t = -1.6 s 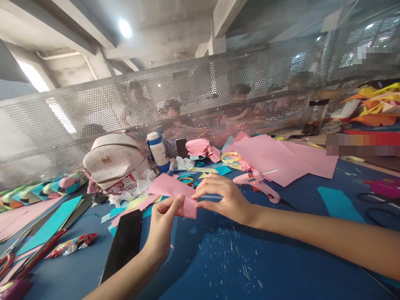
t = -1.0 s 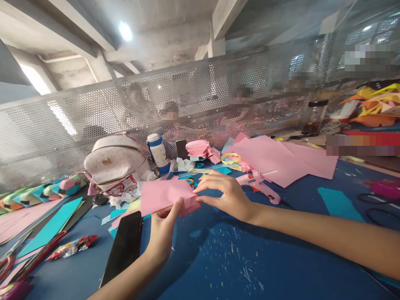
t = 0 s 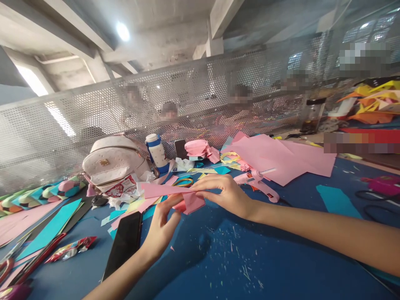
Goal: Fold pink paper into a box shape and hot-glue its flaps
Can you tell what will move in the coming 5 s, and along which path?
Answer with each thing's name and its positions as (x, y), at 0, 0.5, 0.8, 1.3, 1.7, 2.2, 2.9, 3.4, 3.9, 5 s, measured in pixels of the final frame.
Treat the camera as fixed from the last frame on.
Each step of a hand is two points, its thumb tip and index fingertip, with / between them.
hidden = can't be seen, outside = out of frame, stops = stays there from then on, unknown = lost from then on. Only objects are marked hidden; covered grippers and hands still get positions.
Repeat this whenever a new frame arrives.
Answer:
folded pink paper box: (178, 197) (175, 197) (182, 208) (186, 218) (182, 206) (185, 208) (184, 209) (187, 216) (190, 228) (189, 242)
left hand: (184, 205)/(195, 198) (174, 201)/(179, 198) (179, 203)/(189, 205) (184, 203)/(188, 210) (172, 195)/(175, 203) (175, 198)/(182, 196) (172, 202)/(179, 201) (181, 200)/(185, 203) (189, 207)/(191, 212) (191, 219)/(194, 220)
right hand: (197, 195)/(189, 192) (193, 206)/(188, 205) (192, 205)/(191, 208) (194, 205)/(194, 208) (193, 204)/(191, 193) (196, 211)/(189, 203) (196, 211)/(185, 200) (194, 205)/(189, 202) (192, 216)/(194, 214) (196, 231)/(195, 216)

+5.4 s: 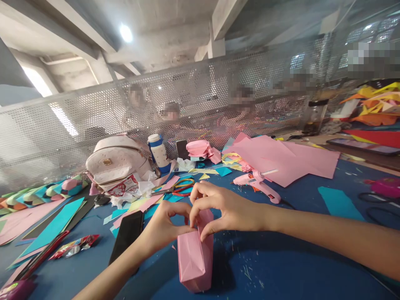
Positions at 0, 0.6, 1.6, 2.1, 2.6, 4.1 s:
folded pink paper box: (196, 250) (193, 253) (190, 212) (193, 231) (194, 237) (202, 248)
left hand: (199, 227)/(200, 229) (197, 217)/(193, 212) (180, 191)/(179, 203) (192, 205)/(189, 218) (194, 210)/(192, 219) (199, 226)/(204, 233)
right hand: (199, 241)/(194, 227) (194, 234)/(199, 229) (198, 204)/(205, 203) (196, 221)/(199, 218) (195, 225)/(198, 214) (198, 236)/(203, 229)

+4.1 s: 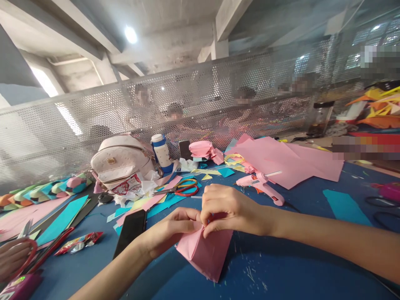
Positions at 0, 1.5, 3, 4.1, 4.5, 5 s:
folded pink paper box: (206, 247) (207, 217) (204, 247) (204, 223) (205, 223) (206, 211)
left hand: (203, 225)/(208, 233) (194, 204)/(195, 211) (201, 228)/(204, 217) (196, 211)/(201, 211) (201, 219)/(205, 205) (199, 208)/(196, 203)
right hand: (203, 235)/(207, 229) (203, 203)/(207, 205) (208, 228)/(205, 234) (219, 226)/(211, 205) (220, 226)/(216, 209) (222, 216)/(223, 202)

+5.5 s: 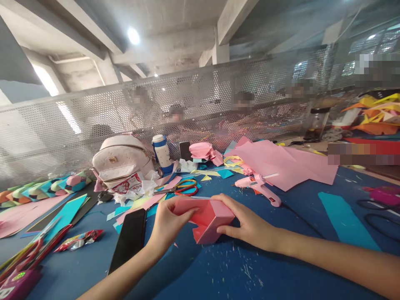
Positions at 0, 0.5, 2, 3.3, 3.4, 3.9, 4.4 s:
folded pink paper box: (205, 217) (205, 220) (193, 222) (195, 219) (195, 218) (194, 210) (186, 205)
left hand: (198, 207)/(197, 204) (193, 204)/(194, 202) (194, 207)/(198, 213) (193, 207)/(199, 209) (193, 206)/(197, 206) (192, 201)/(174, 164) (185, 197)/(180, 170)
right hand: (218, 228)/(210, 202) (213, 201)/(211, 202) (204, 230)/(202, 216) (202, 209)/(203, 213) (203, 209)/(204, 213) (207, 202)/(212, 210) (204, 205)/(209, 211)

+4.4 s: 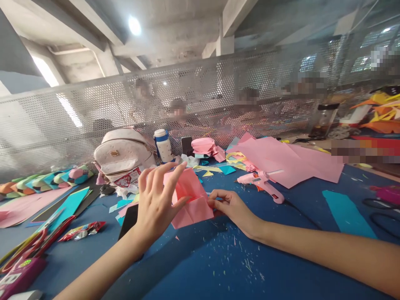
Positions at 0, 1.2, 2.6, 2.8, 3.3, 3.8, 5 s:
folded pink paper box: (189, 199) (188, 193) (204, 182) (202, 183) (208, 213) (205, 215) (207, 220)
left hand: (188, 192)/(184, 164) (170, 172)/(163, 157) (188, 193)/(188, 197) (189, 192)/(189, 195) (192, 208)/(194, 210) (194, 212)/(193, 216) (194, 197)/(191, 202)
right hand: (208, 200)/(213, 206) (207, 199)/(211, 203) (193, 193)/(194, 180) (193, 198)/(191, 189) (220, 237)/(209, 234) (205, 235)/(202, 220) (199, 211)/(188, 189)

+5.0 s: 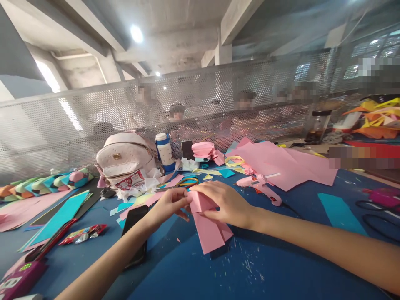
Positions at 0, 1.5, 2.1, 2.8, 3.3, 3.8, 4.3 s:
folded pink paper box: (209, 221) (202, 214) (198, 206) (201, 210) (202, 215) stops
pink hot glue gun: (259, 185) (259, 185) (260, 185) (247, 183) (233, 186) stops
left hand: (196, 199)/(192, 204) (198, 207)/(201, 210) (187, 195)/(192, 198) (191, 203)/(191, 203) (193, 205)/(194, 209) stops
right hand: (201, 213)/(190, 191) (210, 208)/(207, 180) (265, 197)/(264, 190) (249, 196)/(246, 200) (237, 198)/(236, 197) (236, 198)/(241, 203) (237, 195)/(241, 201)

